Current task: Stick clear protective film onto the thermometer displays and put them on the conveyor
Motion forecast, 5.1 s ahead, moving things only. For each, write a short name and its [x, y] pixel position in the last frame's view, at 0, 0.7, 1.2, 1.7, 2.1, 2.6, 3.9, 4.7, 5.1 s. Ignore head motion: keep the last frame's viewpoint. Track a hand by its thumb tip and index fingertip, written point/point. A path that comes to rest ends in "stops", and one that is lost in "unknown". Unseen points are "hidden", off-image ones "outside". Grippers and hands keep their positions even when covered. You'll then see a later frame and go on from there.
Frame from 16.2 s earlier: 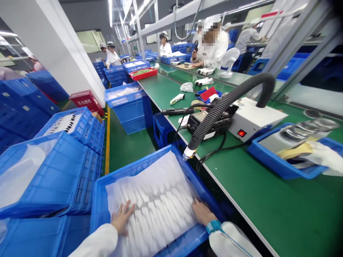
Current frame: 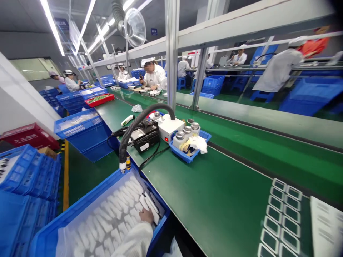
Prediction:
white-framed clear display cover: hidden [300, 193] [300, 193] [300, 193] [298, 188] outside outside outside [337, 201]

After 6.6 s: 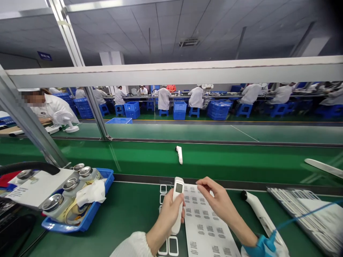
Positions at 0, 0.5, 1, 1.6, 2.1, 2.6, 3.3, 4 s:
white infrared thermometer: [177, 205] [185, 215] [185, 214] [187, 215] [187, 216] [187, 216] [195, 217] [196, 217]
white-framed clear display cover: [179, 188] [184, 196] [183, 196] [183, 196] [183, 196] [183, 196] [185, 197] [186, 198]
small clear protective film: hidden hidden hidden hidden hidden [203, 222] [188, 197] [188, 197]
left hand: [186, 191]/[183, 198] [192, 200]/[188, 202] [191, 199]/[187, 202] [194, 212]/[187, 203] [193, 212]/[187, 202] [193, 214]/[186, 204] [201, 212]/[191, 200] [196, 204]/[191, 200]
right hand: [200, 187]/[198, 190] [207, 221]/[203, 225] [207, 223]/[205, 228] [207, 221]/[207, 229] [207, 222]/[206, 232] [205, 221]/[206, 230] [190, 192]/[191, 201] [190, 191]/[191, 200]

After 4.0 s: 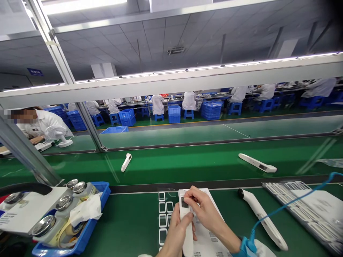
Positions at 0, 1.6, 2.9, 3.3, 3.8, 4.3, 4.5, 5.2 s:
white infrared thermometer: [186, 221] [134, 165] stops
white infrared thermometer: [126, 162] hidden [141, 197] [143, 199] [149, 211] [163, 220] [163, 221] [153, 226]
white-framed clear display cover: [184, 202] [177, 157] hidden hidden hidden hidden hidden hidden
white-framed clear display cover: hidden [162, 198] [162, 198] [162, 201] [176, 194] [173, 199] [173, 200] [170, 199]
right hand: [186, 195]/[188, 204] [173, 173]/[175, 172] [165, 192]/[165, 199] [165, 204]/[165, 212] [179, 187]/[182, 197] [176, 191]/[179, 200] [176, 191]/[178, 199] [176, 192]/[172, 192]

